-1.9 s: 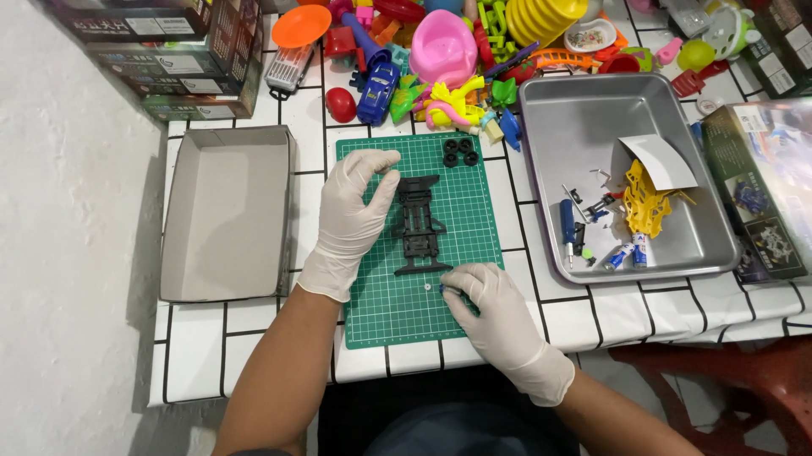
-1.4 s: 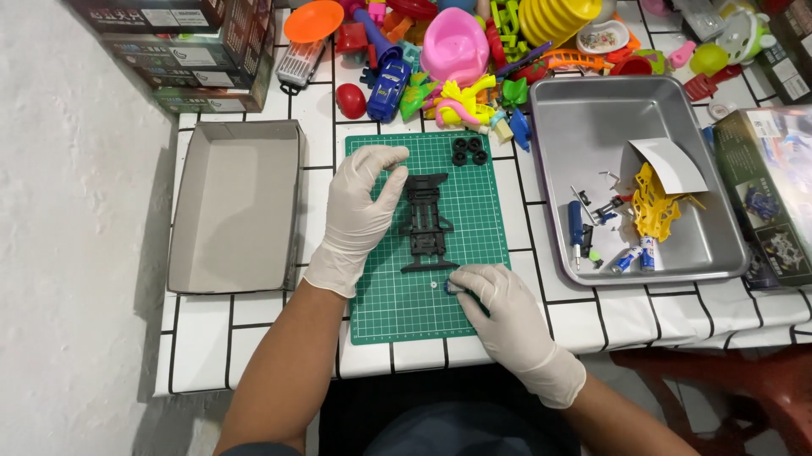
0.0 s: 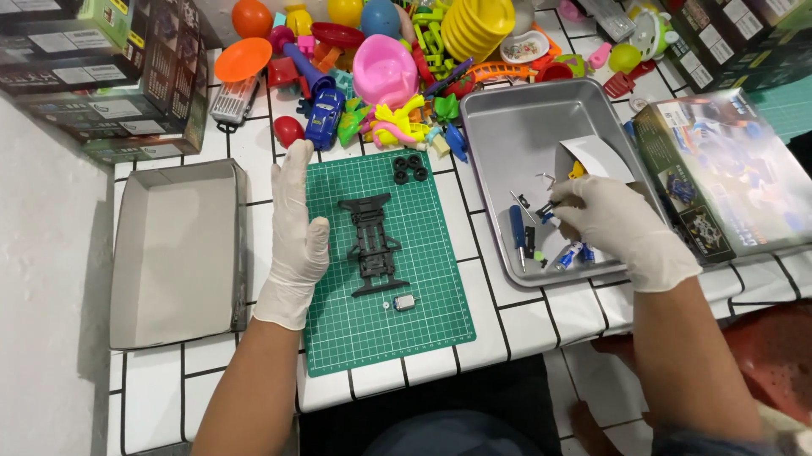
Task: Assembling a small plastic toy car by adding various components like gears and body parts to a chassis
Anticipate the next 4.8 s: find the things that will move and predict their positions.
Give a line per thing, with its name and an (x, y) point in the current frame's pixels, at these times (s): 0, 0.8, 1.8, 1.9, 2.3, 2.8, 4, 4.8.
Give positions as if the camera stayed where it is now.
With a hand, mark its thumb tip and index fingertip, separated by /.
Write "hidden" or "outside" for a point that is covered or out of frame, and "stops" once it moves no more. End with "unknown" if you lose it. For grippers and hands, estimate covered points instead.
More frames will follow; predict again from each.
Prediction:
narrow black plastic brace: (525, 215) (525, 215) (525, 215) (530, 213) (544, 209) (521, 191) (314, 178) (318, 178)
small dark switch piece: (552, 206) (437, 231) (331, 280) stops
left hand: (321, 227)/(304, 144) (334, 189)/(332, 199) (316, 187)/(316, 197) (323, 189)/(322, 197) (324, 190)/(328, 189) (308, 182)/(314, 178) (301, 185)/(303, 170) (298, 186)/(305, 171)
right hand: (555, 219)/(551, 207) (445, 243)/(443, 238) (413, 220)/(405, 214) (474, 216)/(465, 204) (559, 201)/(550, 194) (530, 185)/(530, 188) (492, 183)/(492, 194) (543, 235)/(533, 233)

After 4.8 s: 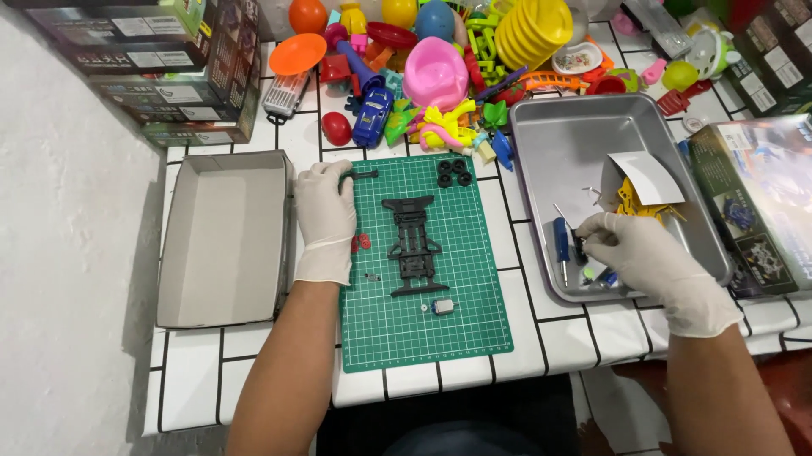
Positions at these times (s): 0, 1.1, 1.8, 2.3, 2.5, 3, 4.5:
small green gear: (589, 272) hidden hidden hidden (580, 259) hidden (409, 305)
wide black plastic cover: (580, 247) (404, 171) stops
small black clip: (583, 278) (583, 278) (583, 278) (583, 278) (583, 278) (583, 278) (579, 243)
left hand: (343, 180)/(351, 166) (354, 177)/(357, 169) (351, 176)/(354, 161) (407, 197)/(409, 187) (412, 208)/(413, 197) (376, 185)/(378, 176) (398, 192)/(400, 180)
right hand: (592, 249)/(581, 246) (445, 163)/(439, 149) (595, 273)/(603, 287) (591, 272)/(594, 275) (587, 264)/(585, 273) (413, 305)/(412, 308) (580, 249)/(589, 248)

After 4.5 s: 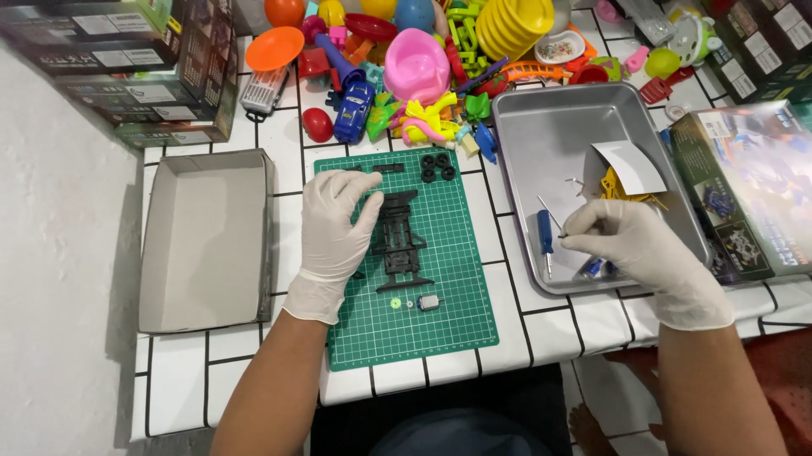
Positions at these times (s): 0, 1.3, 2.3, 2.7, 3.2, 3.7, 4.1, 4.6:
small black clip: (562, 237) (397, 189) (398, 208) (396, 206) (404, 201) (399, 177) (395, 175) (393, 181)
left hand: (379, 191)/(381, 178) (389, 191)/(390, 187) (393, 226)/(382, 174) (392, 223)/(381, 171) (389, 224)/(373, 163) (372, 200)/(363, 159) (355, 188)/(340, 149) (362, 184)/(360, 166)
right hand: (563, 242)/(572, 242) (405, 187)/(402, 177) (401, 211)/(404, 210) (398, 209)/(402, 207) (407, 204)/(409, 202) (405, 176)/(405, 173) (397, 171)/(401, 168) (608, 199)/(587, 203)

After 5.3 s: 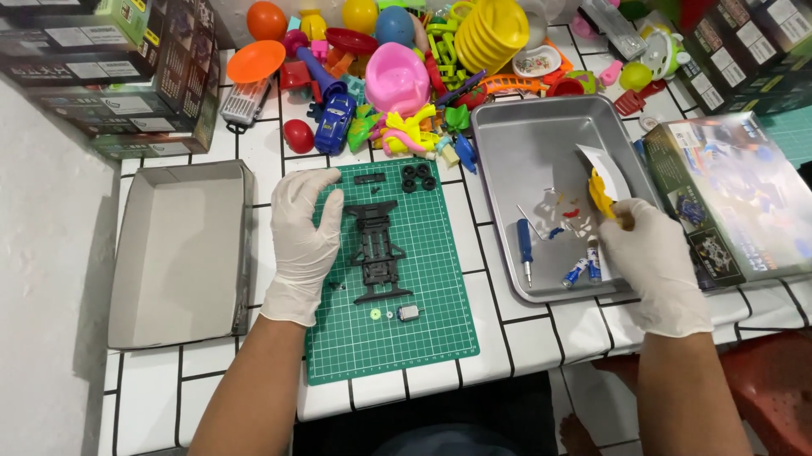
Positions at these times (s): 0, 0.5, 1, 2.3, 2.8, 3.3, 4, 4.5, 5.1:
yellow car body shell: (601, 196) (545, 201) (421, 246) (402, 237) (410, 240) (410, 239) (417, 240) stops
bent metal contact: hidden hidden (554, 209) (554, 209) (554, 209) (554, 209) (554, 209) (555, 208) (413, 293)
left hand: (337, 190)/(336, 175) (371, 216)/(368, 187) (382, 269)/(380, 213) (327, 201)/(325, 177) (369, 252)/(365, 207) (373, 258)/(371, 217) (357, 212)/(355, 203) (365, 215)/(364, 201) (369, 217)/(371, 202)
right hand: (608, 224)/(608, 215) (586, 194)/(607, 153) (414, 207)/(412, 199) (404, 268)/(394, 216) (408, 261)/(399, 236) (405, 263)/(399, 242) (579, 200)/(570, 194) (560, 201)/(558, 213) (418, 298)/(420, 296)

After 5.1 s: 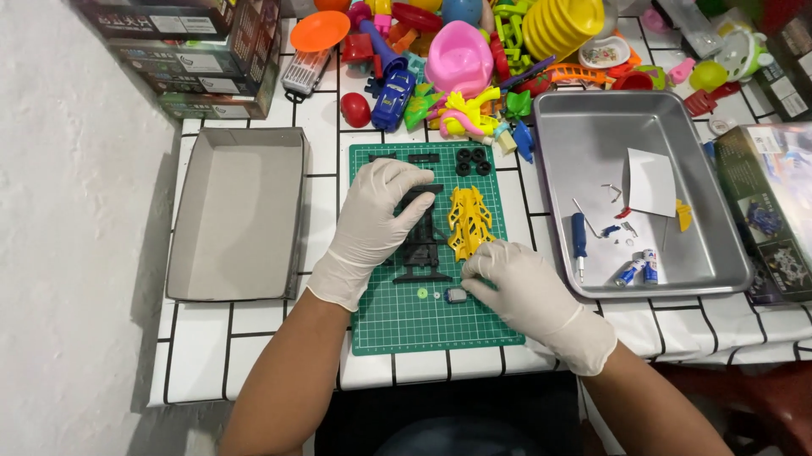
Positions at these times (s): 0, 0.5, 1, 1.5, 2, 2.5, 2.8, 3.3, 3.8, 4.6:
bent metal contact: (613, 190) (613, 190) (613, 190) (613, 190) (613, 188) (613, 186) (613, 185) (484, 261) (477, 274) (477, 274)
right hand: (467, 281)/(470, 279) (437, 286)/(443, 284) (472, 277)/(476, 278) (471, 278)/(469, 278) (587, 213)/(579, 201) (617, 192)/(607, 174) (619, 180)/(615, 181) (486, 265)/(487, 259) (524, 265)/(518, 250) (634, 218)/(628, 219)

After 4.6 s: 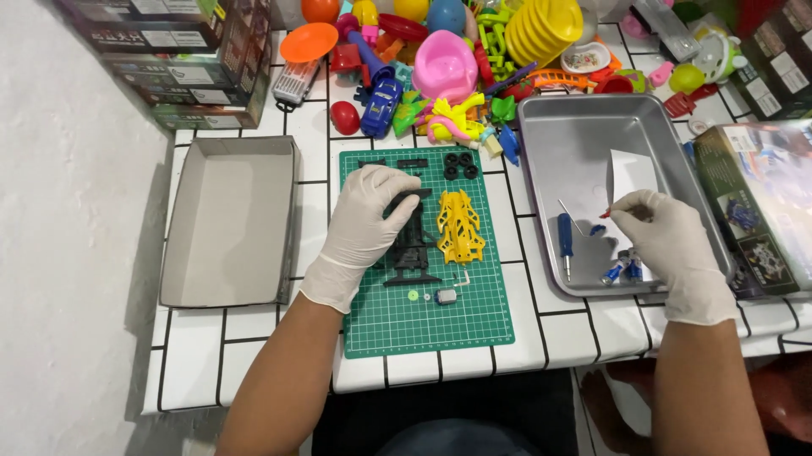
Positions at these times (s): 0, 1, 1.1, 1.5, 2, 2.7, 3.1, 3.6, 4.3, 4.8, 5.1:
small metal terminal: (612, 212) (450, 280) (450, 280) (450, 280) (450, 280) (450, 280) (450, 280) (450, 280) (450, 280) (450, 280) hidden
small yellow plastic piece: (665, 212) (665, 212) (665, 212) (665, 212) (665, 212) (655, 199) (654, 211) (637, 219) (646, 208) (440, 219) (351, 258)
thin metal axle: (644, 230) (644, 230) (640, 226) (627, 210) hidden hidden hidden hidden hidden hidden hidden
left hand: (416, 196)/(418, 188) (413, 194)/(419, 184) (413, 194)/(415, 185) (419, 205)/(384, 128) (397, 179)/(390, 200) (398, 179)/(403, 185) (398, 180)/(403, 184) (394, 178)/(400, 182) (395, 179)/(401, 184) (360, 163)/(363, 166) (310, 157)/(316, 154)
right hand: (617, 215)/(612, 217) (513, 249)/(513, 239) (587, 221)/(586, 215) (635, 219)/(632, 232) (697, 223)/(681, 220) (670, 205)/(665, 202) (651, 225)/(651, 213) (656, 236)/(643, 228) (637, 212)/(649, 212) (432, 237)/(432, 216) (347, 274)/(351, 255)

